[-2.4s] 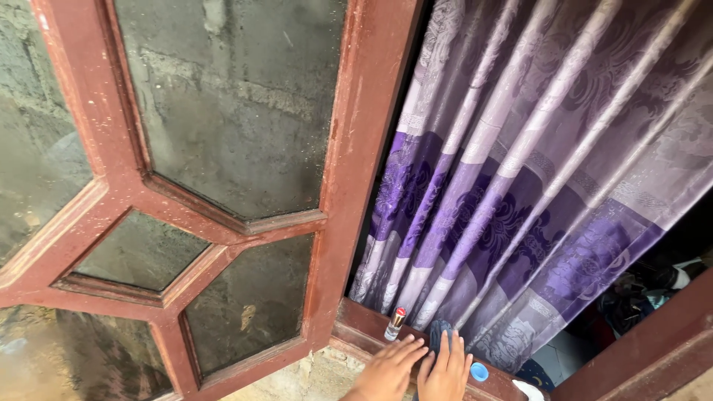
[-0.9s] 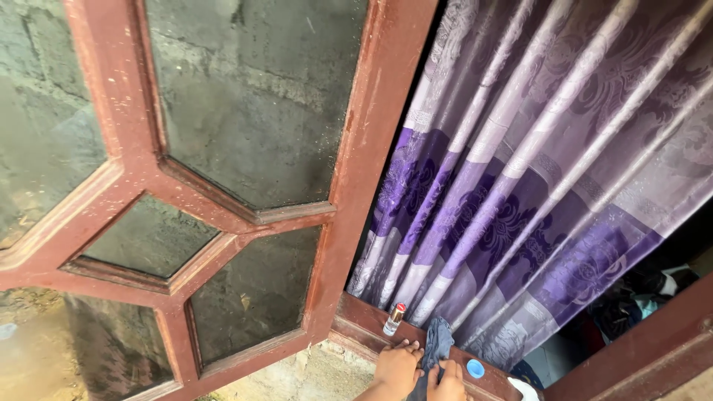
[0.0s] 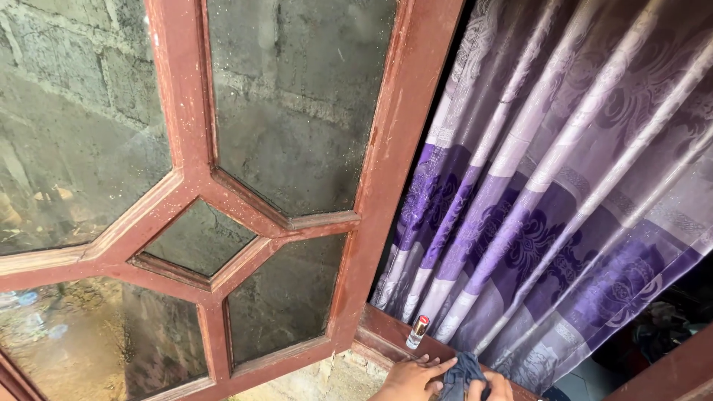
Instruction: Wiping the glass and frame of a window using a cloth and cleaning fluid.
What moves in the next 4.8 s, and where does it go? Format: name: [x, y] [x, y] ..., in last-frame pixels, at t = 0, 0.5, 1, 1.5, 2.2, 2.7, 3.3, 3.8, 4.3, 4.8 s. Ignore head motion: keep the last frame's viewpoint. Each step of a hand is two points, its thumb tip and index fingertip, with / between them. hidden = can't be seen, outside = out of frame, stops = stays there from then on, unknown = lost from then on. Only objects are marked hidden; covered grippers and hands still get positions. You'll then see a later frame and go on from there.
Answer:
blue-gray cloth: [460, 376] [460, 375] [445, 391] [405, 400] [353, 394] [306, 398] [296, 385] [292, 391] [288, 398] [327, 393]
left hand: [441, 386]/[454, 358] [438, 385]/[449, 370] [440, 396]/[443, 386] [394, 384]/[393, 378] [323, 376]/[324, 371] [285, 389]/[282, 387] outside/[274, 382] [265, 398]/[259, 387] [278, 369]/[277, 369] [319, 381]/[301, 372]
right hand: [482, 377]/[483, 380] [454, 387]/[461, 384] [463, 385]/[465, 382] [416, 399]/[419, 382] [369, 372]/[376, 374] [335, 364]/[331, 360] [337, 356]/[326, 358] [328, 361]/[322, 362] [314, 367]/[315, 359] [350, 376]/[353, 363]

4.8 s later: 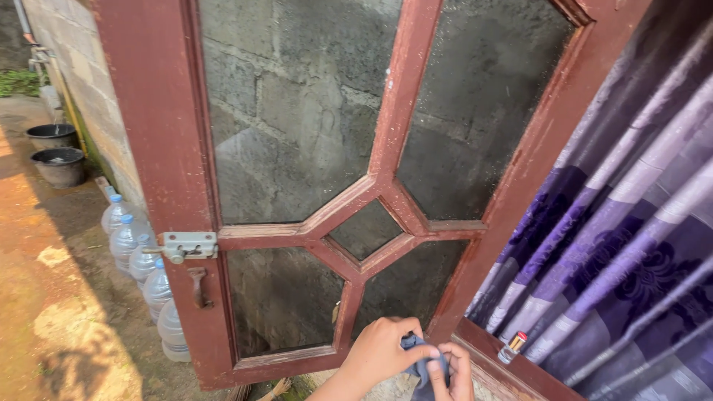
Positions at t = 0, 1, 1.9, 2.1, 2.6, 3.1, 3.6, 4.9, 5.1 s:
blue-gray cloth: [426, 368] outside outside outside outside outside outside outside [475, 400]
left hand: [434, 353]/[415, 345] [466, 381]/[484, 367] outside outside [495, 383]/[507, 362] [477, 378]/[486, 354] [487, 387]/[482, 378] outside/[486, 393] [480, 383]/[493, 375]
right hand: [437, 359]/[440, 348] outside outside outside outside/[491, 398] outside outside/[511, 395] outside/[516, 390] outside

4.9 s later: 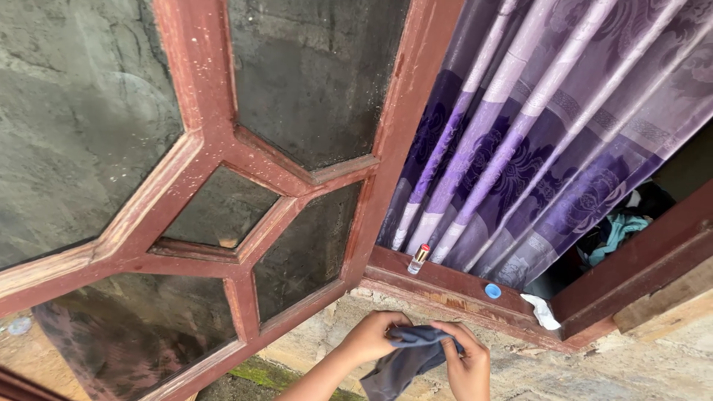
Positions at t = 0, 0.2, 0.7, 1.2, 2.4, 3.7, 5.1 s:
blue-gray cloth: [408, 356] [402, 343] [405, 349] [408, 363] [412, 333] [425, 352] [407, 355]
left hand: [403, 344]/[411, 331] [404, 325]/[413, 314] [398, 325]/[425, 319] [394, 350]/[421, 334] [413, 308]/[407, 311] [423, 329]/[430, 299] [409, 321]/[402, 317]
right hand: [441, 336]/[435, 321] [442, 358]/[424, 339] [424, 362]/[423, 346] [423, 347]/[428, 339] [426, 342]/[428, 338] [454, 351]/[460, 337] [453, 351]/[462, 341]

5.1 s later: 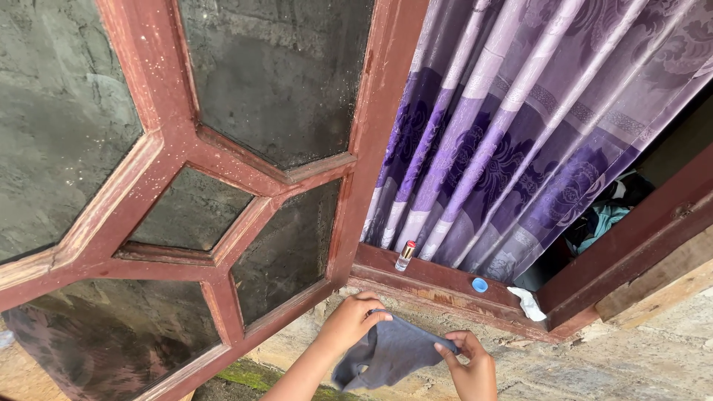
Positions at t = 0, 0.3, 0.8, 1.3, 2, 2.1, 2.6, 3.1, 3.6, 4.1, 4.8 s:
blue-gray cloth: [392, 352] [399, 352] [396, 358] [385, 358] [405, 356] [408, 360] [412, 359] [419, 366] [418, 364] [420, 351] [414, 362]
left hand: [391, 318]/[385, 315] [391, 315]/[389, 309] [401, 320]/[401, 319] [395, 320]/[393, 318] [389, 367]/[382, 356] [392, 359]/[387, 350] [415, 323]/[418, 316] [437, 342]/[443, 334] [432, 346]/[441, 338] [406, 329]/[422, 323] [386, 343]/[417, 344]
right hand: [439, 347]/[447, 337] [439, 343]/[443, 337] [437, 350]/[438, 339] [407, 342]/[408, 332] [428, 335]/[422, 322] [432, 340]/[423, 327] outside/[419, 380] [450, 356]/[448, 358] [455, 351]/[445, 349] [452, 345]/[459, 332] [435, 356]/[445, 331]

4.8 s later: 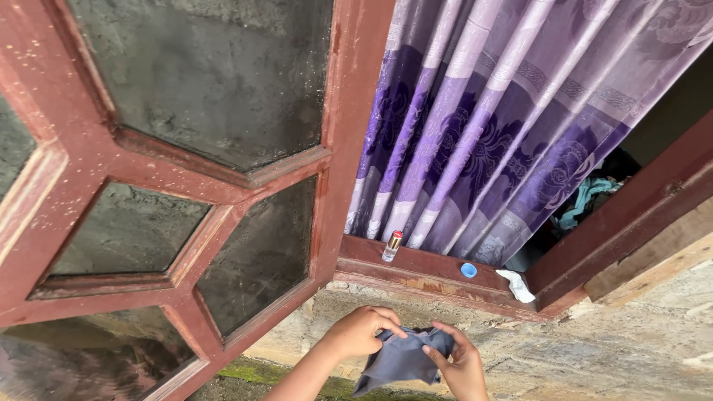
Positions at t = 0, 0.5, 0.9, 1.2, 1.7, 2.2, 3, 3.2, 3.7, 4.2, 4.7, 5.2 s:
blue-gray cloth: [403, 356] [416, 352] [401, 359] [399, 356] [396, 361] [424, 347] [391, 362] [379, 371] [358, 380] [351, 396] [389, 376] [398, 382]
left hand: [372, 340]/[404, 339] [394, 359]/[420, 335] [385, 339]/[420, 320] [388, 337]/[415, 317] [384, 334]/[406, 325] [407, 396]/[399, 369] [371, 334]/[368, 327] [371, 335]/[367, 327] [371, 335]/[368, 326] [375, 347]/[371, 338] [388, 371]/[388, 347] [403, 354]/[407, 350]
right hand: [424, 348]/[434, 321] [436, 338]/[449, 337] [429, 345]/[436, 329] [419, 362]/[428, 331] [417, 349]/[425, 336] [435, 326]/[440, 321] [411, 337]/[417, 329] [394, 346]/[399, 334] [384, 369]/[387, 352] [376, 369]/[374, 363] [436, 356]/[433, 358] [438, 363]/[441, 346]

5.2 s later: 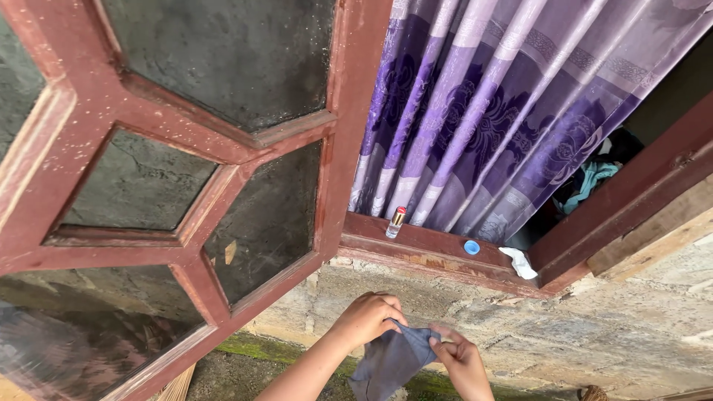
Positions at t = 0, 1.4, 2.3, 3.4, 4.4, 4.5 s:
blue-gray cloth: [393, 359] [397, 331] [399, 333] [426, 294] [447, 244] [447, 245]
left hand: [398, 331]/[403, 328] [402, 291]/[406, 287] [388, 334]/[390, 293] [415, 281]/[422, 268] [434, 225]/[452, 205] [433, 229]/[450, 209]
right hand: [432, 342]/[436, 326] [414, 311]/[429, 292] [416, 311]/[410, 298] [462, 285]/[467, 277] [474, 220]/[481, 212] [473, 223]/[479, 218]

